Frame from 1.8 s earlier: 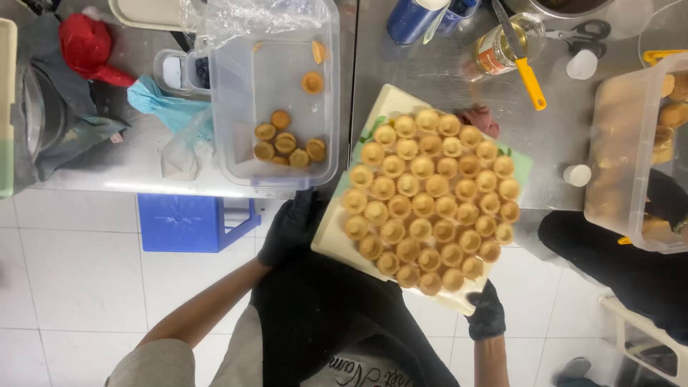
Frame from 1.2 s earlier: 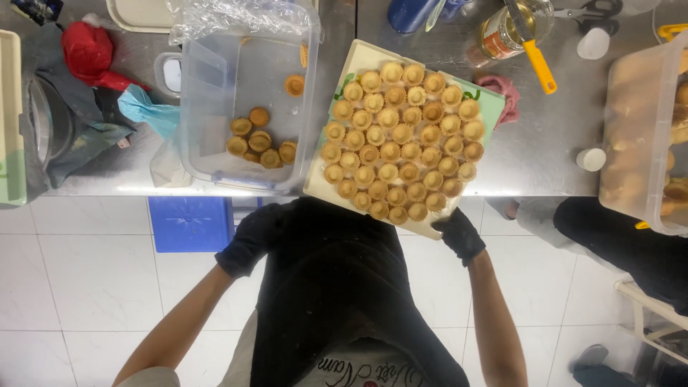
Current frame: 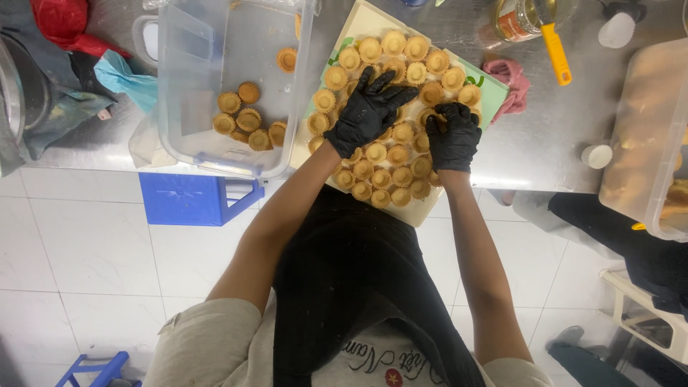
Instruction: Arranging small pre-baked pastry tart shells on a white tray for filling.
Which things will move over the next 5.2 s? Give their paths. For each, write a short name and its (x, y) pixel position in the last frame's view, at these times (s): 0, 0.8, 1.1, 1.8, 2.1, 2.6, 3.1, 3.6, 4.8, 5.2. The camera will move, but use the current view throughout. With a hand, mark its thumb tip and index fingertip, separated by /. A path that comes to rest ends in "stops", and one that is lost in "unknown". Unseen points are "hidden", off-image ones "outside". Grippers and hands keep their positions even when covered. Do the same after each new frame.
yellow-handled spatula: (549, 30) (549, 30) (549, 30) (549, 30) (549, 30) (543, 9) (547, 17) (545, 50) (538, 73) (585, 80)
small golden tart shell: (287, 59) (287, 59) (287, 59) (287, 59) (287, 59) (287, 59) (271, 34) (352, 4) outside (459, 81)
left hand: (397, 111)/(414, 90) (405, 113)/(418, 82) (401, 104)/(407, 70) (400, 102)/(410, 71) (294, 88)/(292, 89) (279, 77)/(289, 60) (278, 53)/(278, 48) (335, 26)/(345, 19) (544, 4)/outside (431, 101)/(448, 86)
right hand: (431, 121)/(438, 110) (418, 115)/(431, 87) (414, 112)/(427, 81) (411, 115)/(431, 83) (500, 88)/(543, 51) (546, 41)/(552, 17) (554, 26)/(543, 26) (561, 70)/(548, 59) (551, 99)/(542, 80) (590, 108)/(581, 89)

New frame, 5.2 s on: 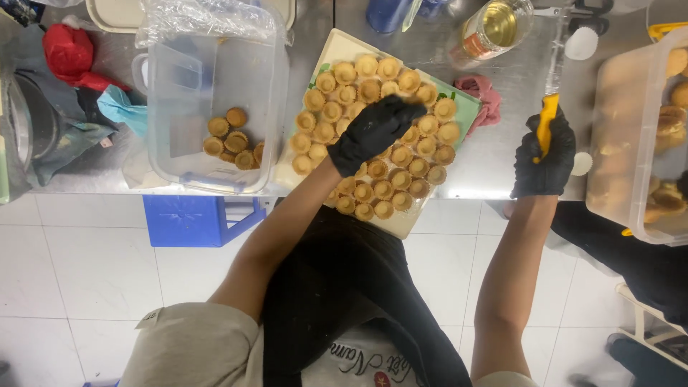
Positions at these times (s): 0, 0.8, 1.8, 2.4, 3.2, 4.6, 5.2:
yellow-handled spatula: (552, 95) (514, 56) (505, 50) stops
small golden tart shell: (414, 105) (392, 123) hidden hidden hidden hidden hidden
left hand: (408, 122)/(422, 108) (391, 124)/(397, 118) (409, 140)/(402, 119) (416, 144)/(427, 121) (415, 142)/(424, 126) (406, 129)/(401, 96) (408, 134)/(401, 97)
right hand: (559, 120)/(550, 103) (528, 74)/(532, 55) (417, 88)/(419, 83) (465, 95)/(468, 84) (432, 149)/(441, 133) (424, 144)/(428, 124) (415, 141)/(416, 131)

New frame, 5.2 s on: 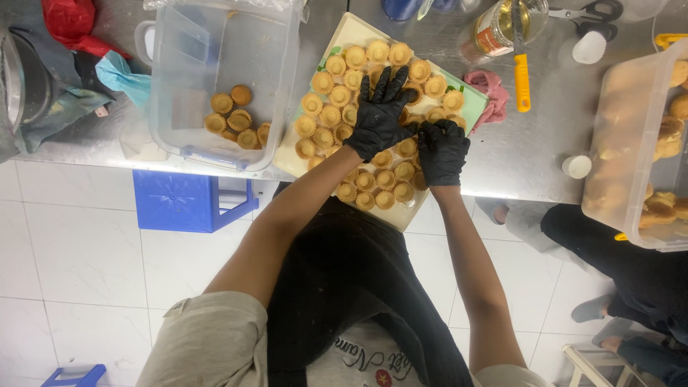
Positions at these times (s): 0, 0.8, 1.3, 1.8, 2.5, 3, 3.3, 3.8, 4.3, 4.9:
yellow-handled spatula: (520, 55) (520, 55) (520, 55) (520, 55) (532, 53) (525, 44) (520, 61) (522, 42) (514, 55) (491, 120)
small golden tart shell: (241, 96) (241, 96) (241, 96) (270, 83) (340, 54) (412, 75) (423, 64) (457, 83) (438, 71) (465, 39)
left hand: (417, 130)/(412, 92) (414, 122)/(419, 92) (421, 121)/(421, 95) (255, 85)/(253, 81) (336, 69)/(344, 33) (403, 90)/(414, 55) (414, 69)/(419, 45) (447, 88)/(453, 70) (430, 77)/(433, 56) (453, 50)/(459, 25)
right hand: (424, 138)/(425, 128) (431, 131)/(434, 116) (427, 135)/(433, 115) (511, 75)/(549, 33) (541, 58)/(534, 51) (534, 57)/(528, 47) (527, 82)/(520, 68) (527, 51)/(522, 42) (516, 74)/(516, 61) (484, 151)/(499, 129)

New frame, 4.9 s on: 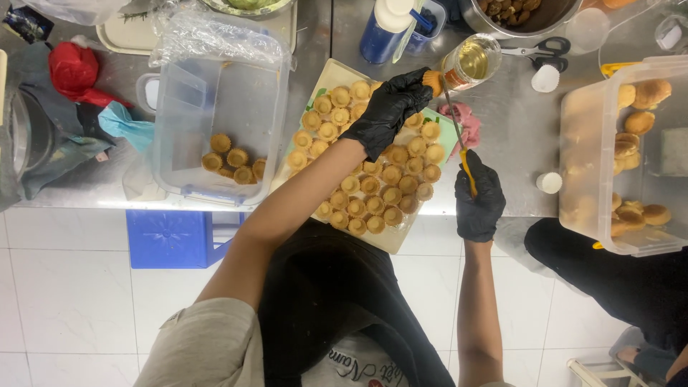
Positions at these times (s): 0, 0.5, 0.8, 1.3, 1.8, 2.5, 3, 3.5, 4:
yellow-handled spatula: (462, 148) (475, 164) (502, 132) (489, 82) stops
small golden tart shell: (432, 83) (426, 81) (427, 117) (411, 136) hidden hidden hidden hidden hidden
left hand: (424, 92)/(428, 72) (417, 93)/(423, 71) (418, 128)/(425, 108) (400, 143)/(410, 135) (399, 147)/(402, 141) (406, 141)/(407, 139) (412, 137)/(418, 101) (403, 133)/(408, 102) (384, 117)/(387, 89)
right hand: (461, 175)/(470, 156) (478, 195)/(486, 177) (512, 159)/(505, 141) (515, 102)/(489, 90) (411, 163)/(414, 153) (414, 163)/(416, 155) (413, 160)/(429, 139) (398, 157)/(420, 130) (389, 149)/(406, 121)

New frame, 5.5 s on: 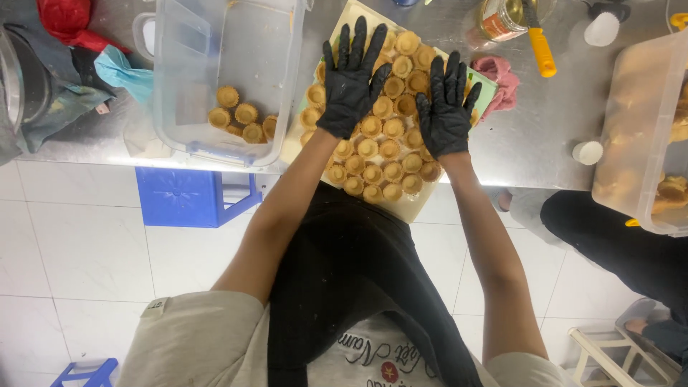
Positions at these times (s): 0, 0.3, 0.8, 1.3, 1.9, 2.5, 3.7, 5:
left hand: (387, 67)/(380, 32) (379, 99)/(368, 59) (386, 145)/(382, 98) (379, 143)/(379, 90) (381, 147)/(379, 112) (380, 149)/(367, 99) (381, 142)/(384, 124) (227, 102)/(227, 87)
right hand: (420, 96)/(437, 60) (411, 121)/(424, 89) (410, 131)/(433, 93) (408, 129)/(438, 85) (389, 170)/(398, 144) (391, 166)/(394, 160) (405, 146)/(406, 134) (503, 44)/outside

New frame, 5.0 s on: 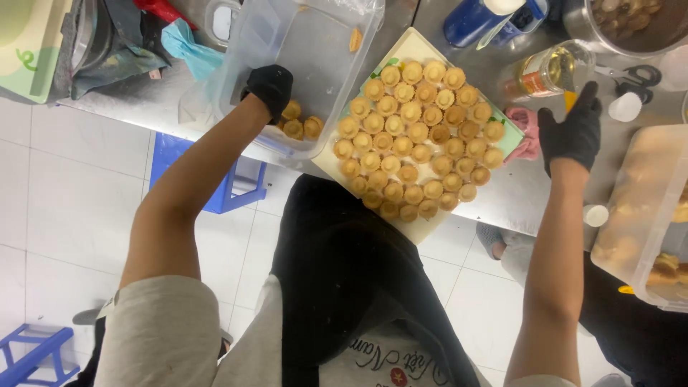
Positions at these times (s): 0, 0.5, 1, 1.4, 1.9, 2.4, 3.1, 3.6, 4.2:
yellow-handled spatula: (569, 90) (579, 104) (558, 145) (561, 152) (560, 142) (561, 139) (544, 125) (542, 127) (563, 114)
small golden tart shell: hidden (308, 83) (530, 98) (533, 81) (569, 64) (597, 82) (409, 180) (409, 183) (409, 176)
left hand: (274, 108)/(277, 93) (300, 87)/(291, 75) (513, 98)/(511, 99) (525, 83)/(523, 82) (560, 67)/(555, 73) (571, 88)/(576, 81) (400, 189)/(404, 186) (397, 192)/(401, 190) (408, 193)/(408, 188)
right hand: (546, 113)/(595, 83) (587, 115)/(582, 106) (544, 173)/(559, 150) (568, 174)/(562, 157) (570, 166)/(558, 153) (570, 158)/(562, 146) (493, 186)/(523, 166) (522, 155)/(547, 138) (536, 149)/(560, 127)

